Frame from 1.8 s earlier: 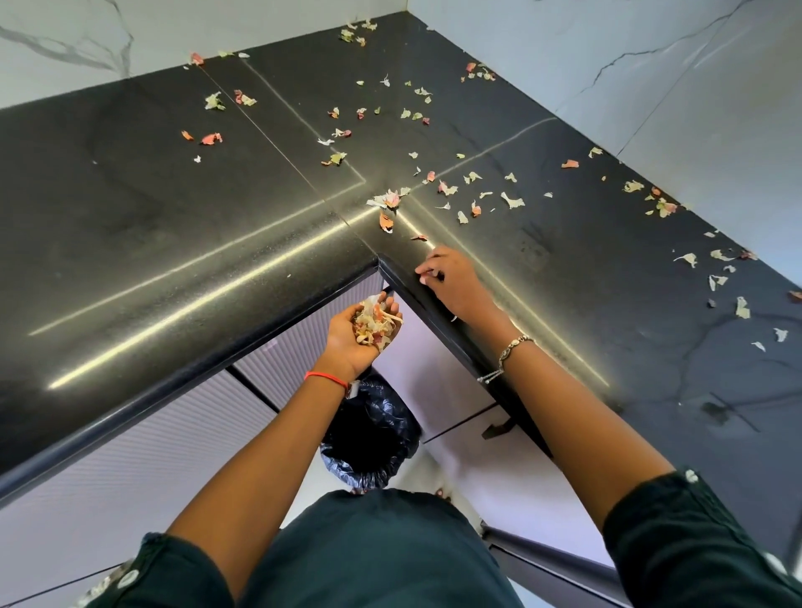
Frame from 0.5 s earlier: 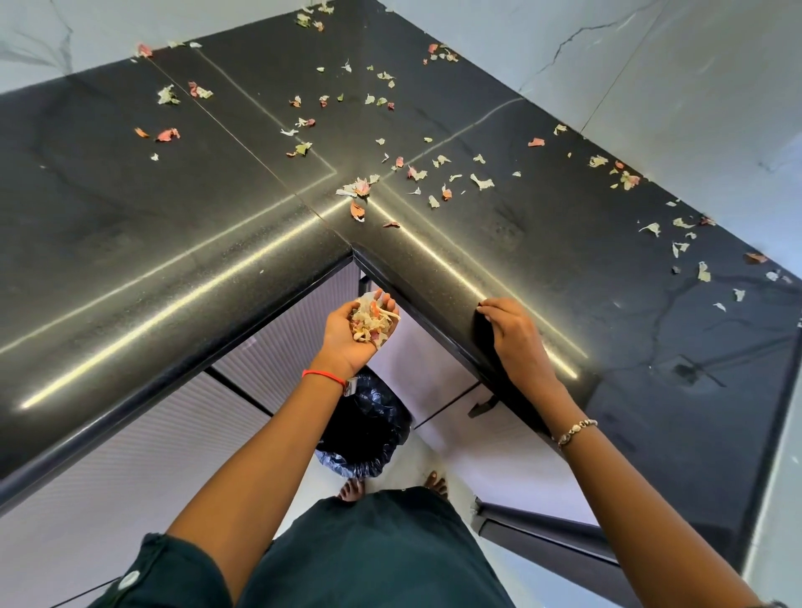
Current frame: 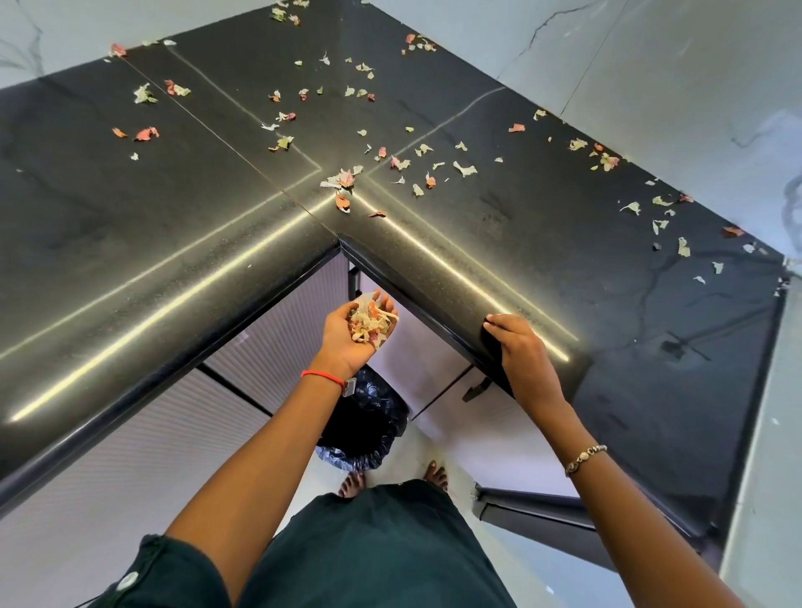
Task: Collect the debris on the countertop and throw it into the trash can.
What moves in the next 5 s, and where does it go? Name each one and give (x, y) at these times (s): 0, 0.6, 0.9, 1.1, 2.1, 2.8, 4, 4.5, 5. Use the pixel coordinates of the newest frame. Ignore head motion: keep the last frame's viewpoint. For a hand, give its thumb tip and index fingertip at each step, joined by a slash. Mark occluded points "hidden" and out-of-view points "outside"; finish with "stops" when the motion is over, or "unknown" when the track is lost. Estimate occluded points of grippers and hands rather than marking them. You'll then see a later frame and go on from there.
handful of onion and garlic peels: (370, 321) (375, 341) (367, 343) (363, 355) (355, 413) (355, 413) hidden hidden hidden
left hand: (363, 303)/(385, 294) (371, 322)/(393, 313) (366, 329)/(383, 322) (357, 335)/(376, 325) (341, 407)/(328, 386) (384, 312)/(397, 313) (534, 316)/(551, 325) (617, 299)/(643, 304) (657, 251)/(673, 246)
right hand: (500, 344)/(488, 322) (390, 333)/(382, 324) (410, 343)/(400, 328) (384, 332)/(376, 316) (360, 387)/(357, 392) (410, 317)/(398, 317) (576, 330)/(575, 318) (625, 302)/(632, 279) (772, 290)/(768, 277)

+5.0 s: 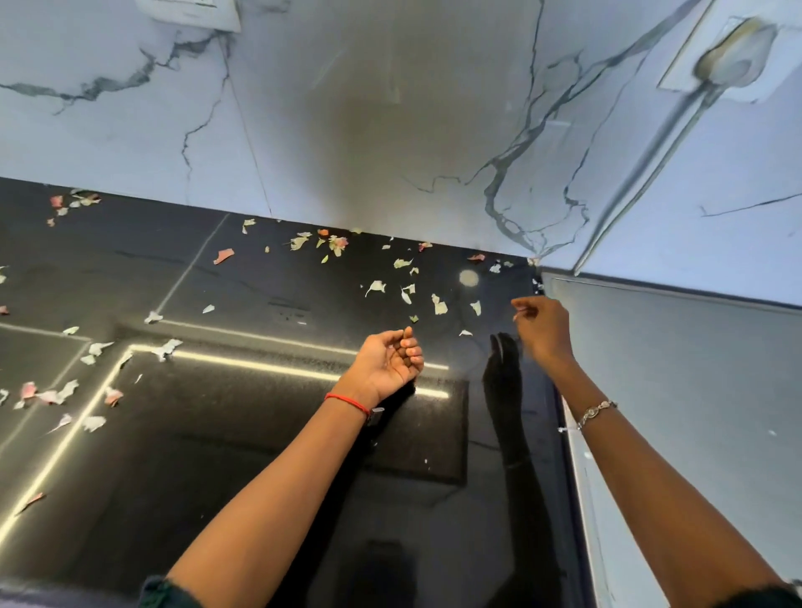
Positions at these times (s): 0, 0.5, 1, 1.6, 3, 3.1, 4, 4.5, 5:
bunch of pale peel scraps: (409, 292) (409, 292) (409, 292) (408, 290) (404, 325) (406, 310) (332, 314) (299, 322) (282, 339)
left hand: (406, 337)/(409, 334) (394, 305)/(399, 303) (393, 303)/(398, 301) (371, 302)/(378, 300) (348, 301)/(358, 294) (348, 302)/(361, 293) (335, 290)/(335, 288) (302, 299)/(298, 299) (283, 314)/(279, 313)
right hand: (521, 317)/(513, 303) (481, 265)/(490, 245) (468, 277)/(468, 266) (398, 298)/(431, 278) (409, 323)/(399, 312) (412, 305)/(404, 298) (382, 312)/(423, 293) (365, 277)/(368, 260) (312, 301)/(336, 271)

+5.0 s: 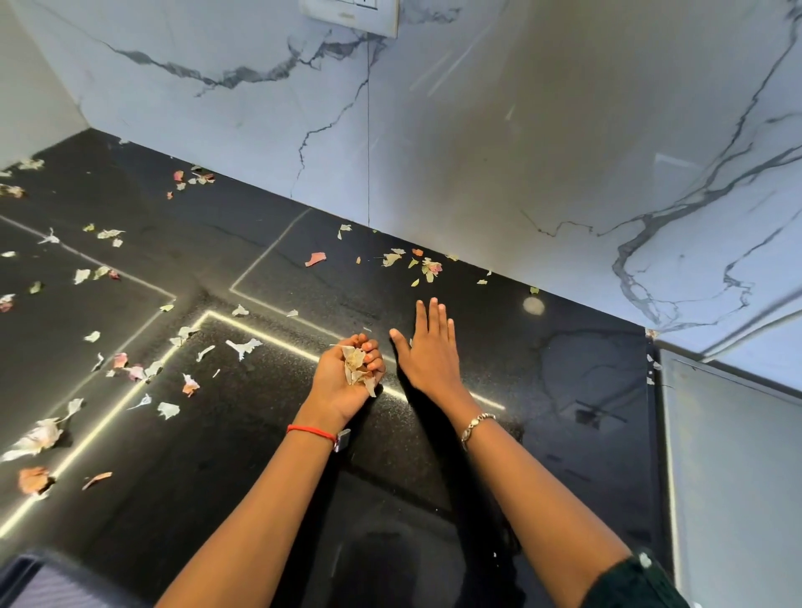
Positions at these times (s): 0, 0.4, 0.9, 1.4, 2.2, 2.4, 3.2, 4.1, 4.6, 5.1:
bunch of pale peel scraps: (358, 366) (364, 373) (383, 380) (426, 374) (413, 362) (417, 362) (420, 340) (356, 308) (339, 302) (305, 301)
bunch of pink and cream peels: (421, 265) (421, 265) (421, 265) (421, 265) (421, 265) (421, 265) (421, 265) (421, 259) (391, 257) (359, 236)
left hand: (364, 338)/(362, 340) (371, 345)/(368, 347) (390, 352)/(388, 353) (431, 345)/(448, 343) (418, 337)/(429, 334) (422, 338)/(434, 333) (427, 319)/(432, 316) (360, 288)/(363, 282) (343, 283)/(345, 278) (309, 282)/(309, 276)
right hand: (395, 329)/(424, 300) (446, 380)/(425, 357) (504, 370)/(501, 362) (437, 354)/(428, 340) (486, 385)/(489, 399) (476, 349)/(471, 359) (529, 311)/(535, 293) (414, 259)/(447, 251) (372, 260)/(404, 240) (335, 251)/(366, 225)

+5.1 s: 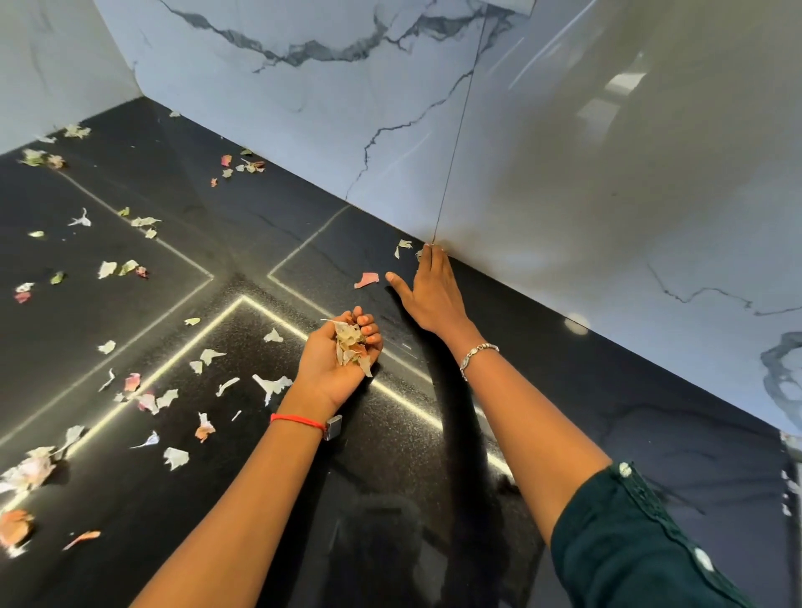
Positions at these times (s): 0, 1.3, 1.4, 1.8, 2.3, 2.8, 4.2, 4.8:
bunch of pale peel scraps: (351, 343) (328, 345) (328, 344) (323, 347) (333, 375) (356, 425) (304, 474) (311, 519)
bunch of pink and cream peels: (420, 258) (363, 284) (364, 284) (339, 291) (384, 342) (443, 409) (278, 513) (283, 594)
left hand: (357, 313)/(359, 310) (337, 315)/(334, 313) (337, 315)/(334, 313) (329, 315)/(329, 311) (342, 343)/(341, 342) (367, 390)/(371, 388) (315, 437)/(329, 435) (324, 477)/(344, 479)
right hand: (390, 273)/(430, 244) (376, 263)/(396, 237) (381, 263)/(410, 237) (332, 294)/(328, 277) (420, 371)/(389, 335) (444, 387)/(439, 374) (432, 463)/(418, 454) (356, 499)/(352, 491)

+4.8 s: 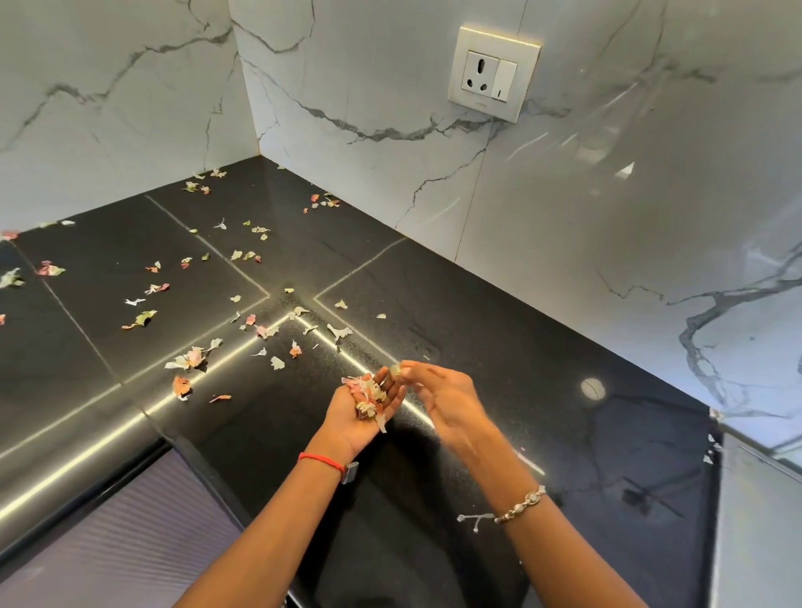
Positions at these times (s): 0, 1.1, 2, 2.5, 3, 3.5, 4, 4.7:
bunch of pale peel scraps: (366, 397) (324, 389) (301, 425) (258, 426) (263, 402) (235, 357) (182, 347) (146, 356)
bunch of pink and cream peels: (362, 390) (321, 383) (300, 419) (257, 420) (261, 397) (232, 352) (178, 343) (141, 353)
small bunch of white and pink peels: (293, 333) (293, 333) (293, 333) (293, 333) (293, 333) (293, 333) (271, 325) (233, 315)
left hand: (375, 377)/(390, 371) (334, 374)/(340, 367) (317, 408)/(320, 403) (275, 407)/(280, 403) (283, 387)/(287, 376) (247, 340)/(256, 330) (194, 330)/(200, 316) (157, 340)/(162, 324)
right hand: (399, 373)/(397, 367) (392, 405)/(397, 381) (430, 517)/(417, 519) (393, 427)/(392, 418) (267, 397)/(250, 381) (355, 317)/(385, 308) (266, 305)/(299, 283) (236, 303)/(231, 294)

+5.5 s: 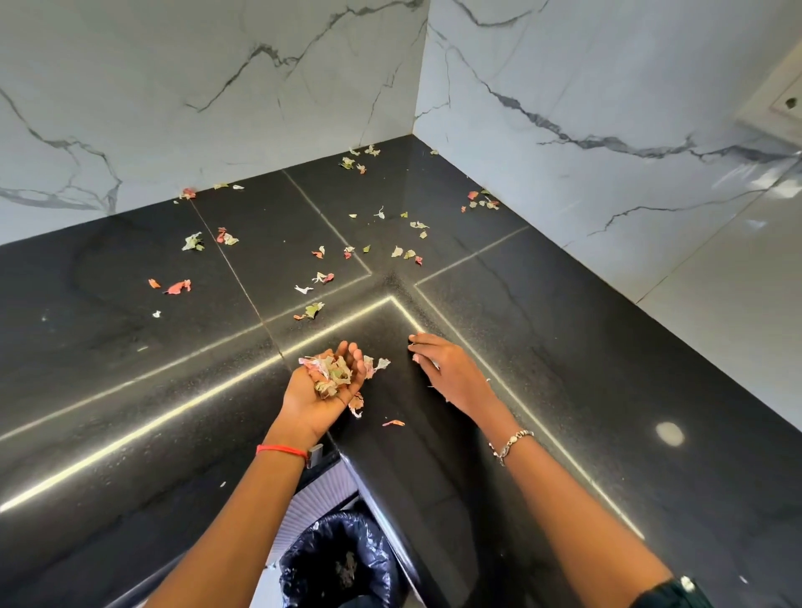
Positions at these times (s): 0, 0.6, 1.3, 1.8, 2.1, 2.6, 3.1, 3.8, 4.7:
bunch of pale peel scraps: (330, 374) (357, 385) (397, 398) (409, 395) (388, 391) (299, 375) (275, 376) (306, 386) (335, 388)
bunch of pink and cream peels: (326, 369) (353, 380) (393, 392) (404, 391) (385, 387) (296, 371) (272, 372) (303, 381) (333, 385)
small bunch of white and pink peels: (422, 356) (458, 364) (416, 384) (425, 389) (402, 384) (312, 368) (289, 369) (320, 380) (339, 385)
clump of white and orange onion skins: (370, 370) (370, 370) (370, 370) (370, 370) (370, 370) (364, 372) (351, 370) (389, 397) (342, 376)
left hand: (335, 356)/(349, 343) (360, 371)/(383, 359) (398, 383)/(418, 375) (403, 380)/(432, 368) (383, 377)/(405, 363) (298, 361)/(317, 346) (275, 361)/(294, 348) (305, 370)/(327, 360) (348, 372)/(364, 367)
right hand: (418, 355)/(408, 343) (451, 357)/(442, 346) (431, 391)/(404, 367) (470, 378)/(466, 349) (442, 398)/(462, 367) (337, 402)/(396, 347) (346, 377)/(340, 360) (400, 409)/(386, 392) (358, 381)/(339, 358)

